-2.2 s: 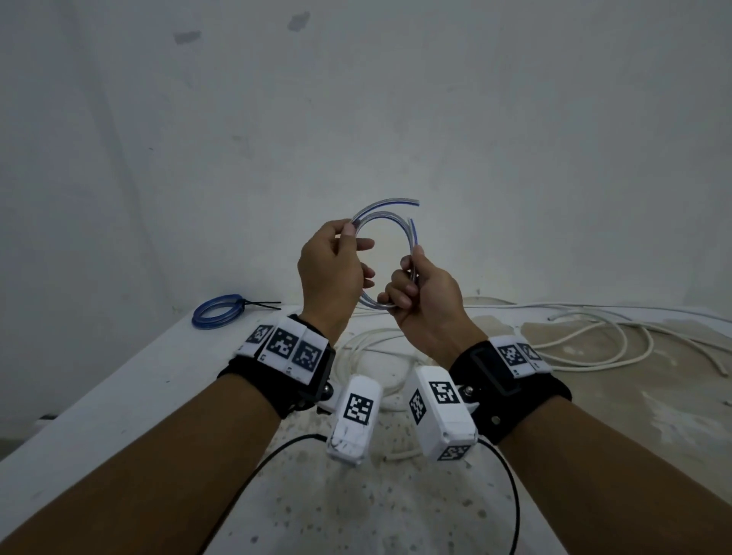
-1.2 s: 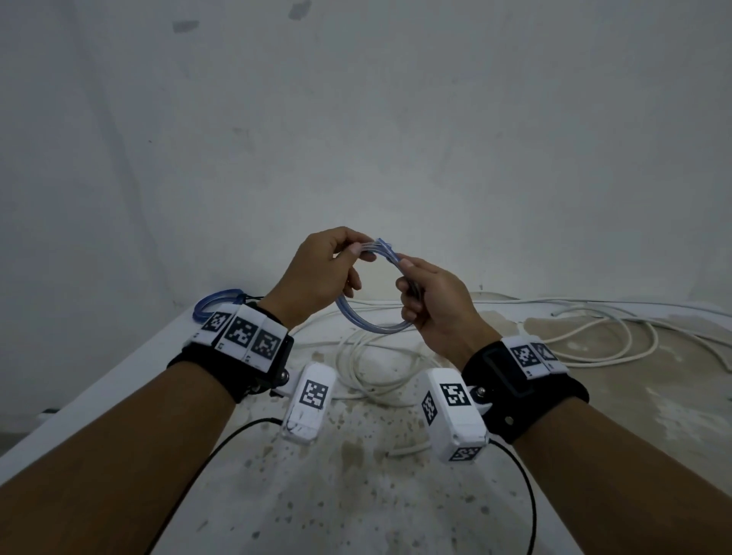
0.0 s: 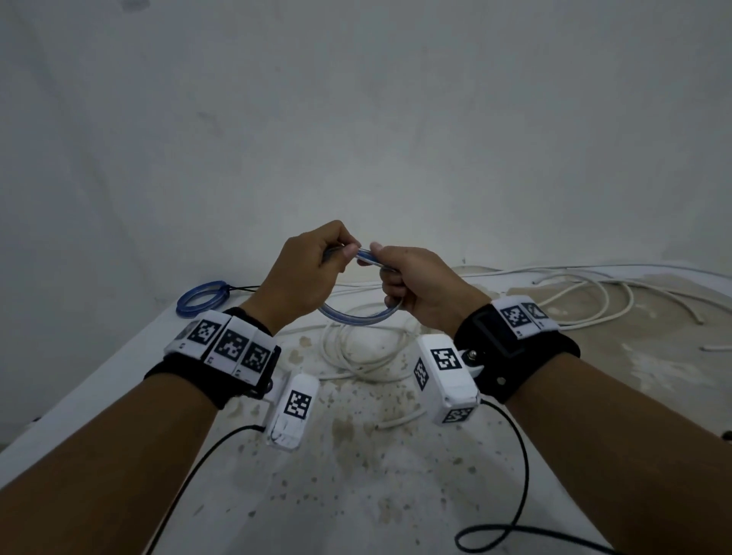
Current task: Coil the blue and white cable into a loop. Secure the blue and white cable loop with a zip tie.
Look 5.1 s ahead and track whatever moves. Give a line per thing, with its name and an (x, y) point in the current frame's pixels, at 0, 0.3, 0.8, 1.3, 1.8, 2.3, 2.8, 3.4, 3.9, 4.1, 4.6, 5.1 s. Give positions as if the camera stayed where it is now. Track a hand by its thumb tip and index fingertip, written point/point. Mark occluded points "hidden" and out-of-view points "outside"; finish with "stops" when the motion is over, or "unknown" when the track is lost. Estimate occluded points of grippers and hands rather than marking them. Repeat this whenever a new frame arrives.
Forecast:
blue and white cable: (359, 287) (366, 292) (394, 295) (461, 318) (560, 372) (571, 380) (565, 384) (522, 374) (501, 359) (456, 343) (382, 310) (378, 306)
black zip tie: hidden hidden hidden outside outside outside outside outside (653, 410) (484, 309) (376, 269) (375, 272)
left hand: (353, 244)/(352, 253) (360, 248)/(357, 256) (387, 241)/(387, 258) (474, 262)/(465, 280) (582, 305)/(572, 326) (599, 311)/(585, 331) (593, 314)/(580, 335) (540, 308)/(530, 328) (515, 297)/(507, 315) (463, 283)/(457, 300) (370, 263)/(373, 264) (368, 264)/(376, 272)
right hand: (373, 244)/(363, 265) (378, 252)/(383, 263) (404, 245)/(405, 260) (506, 260)/(486, 286) outside outside (682, 435)/(720, 436) (719, 435)/outside (568, 307)/(570, 306) (456, 270)/(457, 268) (379, 253)/(376, 252) (389, 257)/(384, 250)

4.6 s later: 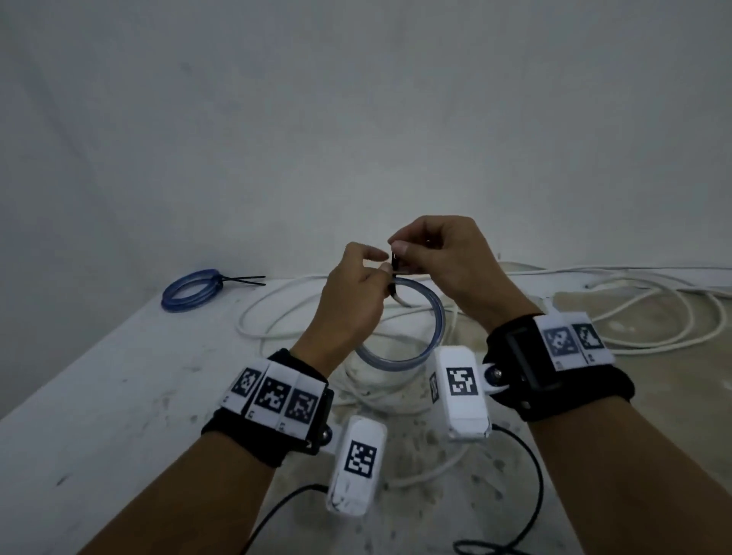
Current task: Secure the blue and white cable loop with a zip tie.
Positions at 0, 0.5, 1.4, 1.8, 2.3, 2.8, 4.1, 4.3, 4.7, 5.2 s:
blue and white cable: (399, 324) (393, 315) (381, 316) (375, 321) (384, 320) (383, 318) (421, 328) (421, 328) (429, 325) (428, 317)
black zip tie: (395, 280) (393, 282) (384, 279) (393, 285) (394, 284) (401, 283) (432, 257) (428, 252) (429, 254) (424, 258)
left hand: (385, 261)/(389, 261) (383, 261)/(393, 271) (369, 258)/(378, 266) (380, 259)/(385, 262) (376, 260)/(384, 268) (394, 256)/(397, 261) (416, 261)/(427, 275) (413, 258)/(422, 264) (415, 262)/(434, 263) (412, 252)/(428, 263)
right hand: (398, 248)/(395, 246) (411, 252)/(404, 243) (390, 245)/(381, 242) (397, 252)/(388, 254) (402, 245)/(391, 250) (397, 250)/(406, 245) (432, 223)/(430, 245) (421, 218)/(428, 239) (429, 220)/(430, 243) (431, 218)/(427, 245)

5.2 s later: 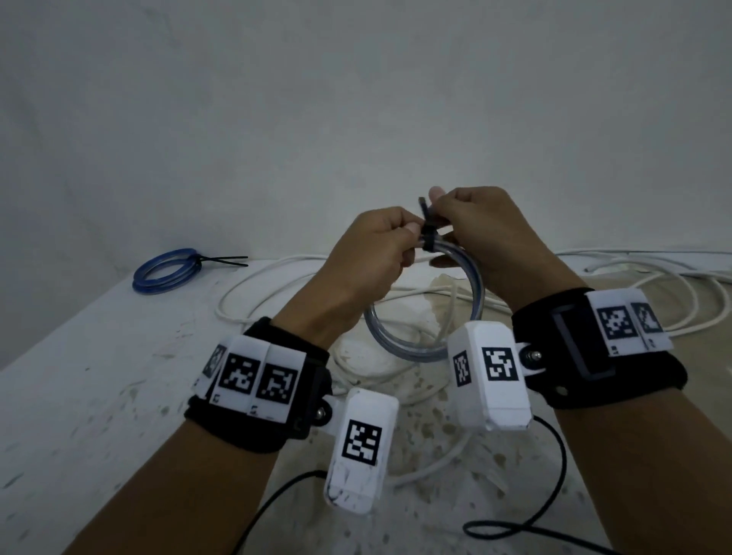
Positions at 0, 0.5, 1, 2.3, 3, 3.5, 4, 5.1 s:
blue and white cable: (424, 300) (396, 286) (402, 295) (428, 312) (432, 320) (424, 298) (332, 285) (169, 245)
black zip tie: (428, 225) (390, 212) (407, 219) (430, 213) (429, 222) (435, 202) (320, 176) (207, 165)
left hand: (408, 227)/(425, 240) (377, 211)/(391, 218) (391, 218)/(409, 229) (446, 240)/(435, 259) (436, 249)/(438, 269) (418, 225)/(423, 248) (307, 192)/(311, 201) (90, 193)/(118, 172)
right hand: (429, 190)/(424, 221) (394, 222)/(401, 230) (401, 197)/(393, 232) (415, 214)/(419, 237) (412, 225)/(419, 247) (423, 195)/(417, 228) (313, 193)/(310, 220) (197, 178)/(177, 191)

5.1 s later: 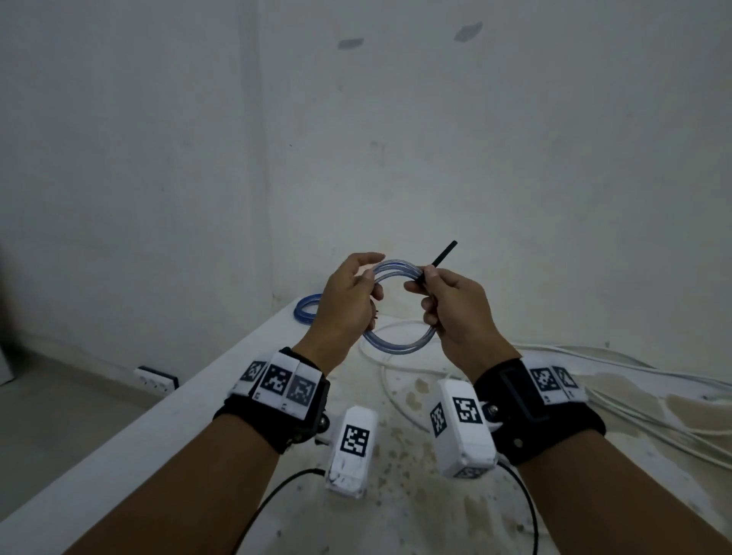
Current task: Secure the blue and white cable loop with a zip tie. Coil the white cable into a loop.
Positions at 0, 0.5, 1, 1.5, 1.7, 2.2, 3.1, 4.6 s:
blue and white cable: (399, 307) (403, 318) (413, 334) (425, 327) (434, 297) (390, 304) (314, 296) (336, 307)
black zip tie: (436, 262) (436, 265) (424, 248) (443, 262) (477, 253) (435, 281) (368, 288) (375, 301)
white cable: (417, 364) (417, 364) (417, 364) (417, 364) (417, 364) (417, 364) hidden (565, 386)
left hand: (369, 268)/(385, 258) (382, 272)/(392, 272) (427, 255)/(431, 264) (428, 245)/(421, 271) (406, 262)/(409, 280) (357, 273)/(370, 278) (294, 318)/(284, 318) (580, 440)/(554, 415)
right hand: (426, 269)/(411, 274) (430, 270)/(412, 276) (425, 270)/(408, 276) (441, 269)/(424, 274) (460, 258)/(448, 260) (417, 282)/(409, 290) (316, 297)/(329, 297) (637, 389)/(632, 399)

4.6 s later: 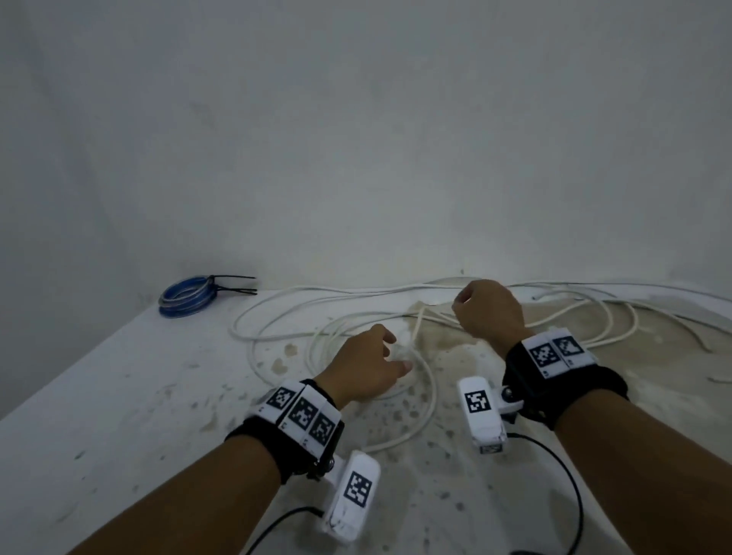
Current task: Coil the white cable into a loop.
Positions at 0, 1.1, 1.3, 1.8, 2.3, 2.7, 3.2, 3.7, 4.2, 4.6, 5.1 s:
white cable: (395, 316) (396, 297) (392, 315) (334, 357) (358, 369) (383, 364) (481, 293) (404, 317) (351, 291) (369, 281) (368, 273)
left hand: (412, 360)/(397, 344) (303, 220)/(317, 224) (284, 211)/(309, 217) (264, 228)/(269, 231) (274, 256)/(244, 283) (312, 259)/(313, 247) (368, 231)/(353, 244) (332, 287)/(340, 284) (348, 247)/(360, 254) (369, 242)/(373, 250) (352, 233)/(368, 245)
right hand: (463, 303)/(463, 313) (482, 267)/(459, 247) (500, 293)/(457, 276) (475, 317)/(483, 331) (481, 293)/(478, 306) (462, 242)/(451, 262) (512, 198)/(494, 192) (460, 243)/(436, 246) (415, 210)/(396, 226) (413, 217)/(401, 239) (404, 231)/(390, 235)

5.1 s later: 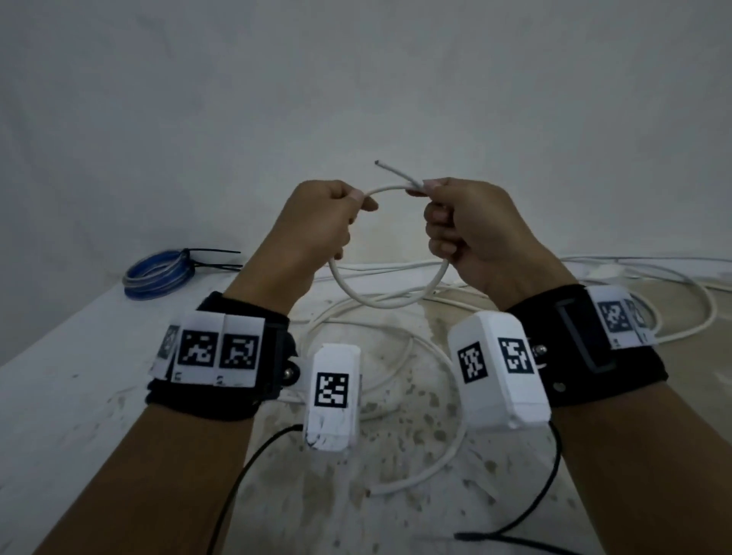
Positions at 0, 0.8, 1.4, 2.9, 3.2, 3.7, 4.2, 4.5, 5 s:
white cable: (389, 247) (374, 256) (357, 255) (381, 268) (385, 270) (412, 214) (493, 146) (621, 135) (492, 179)
left hand: (356, 190)/(378, 207) (366, 168)/(378, 199) (349, 162)/(364, 197) (372, 171)/(374, 218) (377, 174)/(368, 221) (343, 209)/(350, 252) (492, 243)/(521, 266) (513, 220)/(535, 209) (415, 131)/(436, 134)
right hand: (428, 187)/(409, 193) (395, 185)/(385, 204) (400, 194)/(394, 218) (383, 204)/(384, 230) (381, 200)/(382, 240) (443, 155)/(436, 192) (576, 85)/(547, 123) outside/(682, 111) (564, 140)/(536, 178)

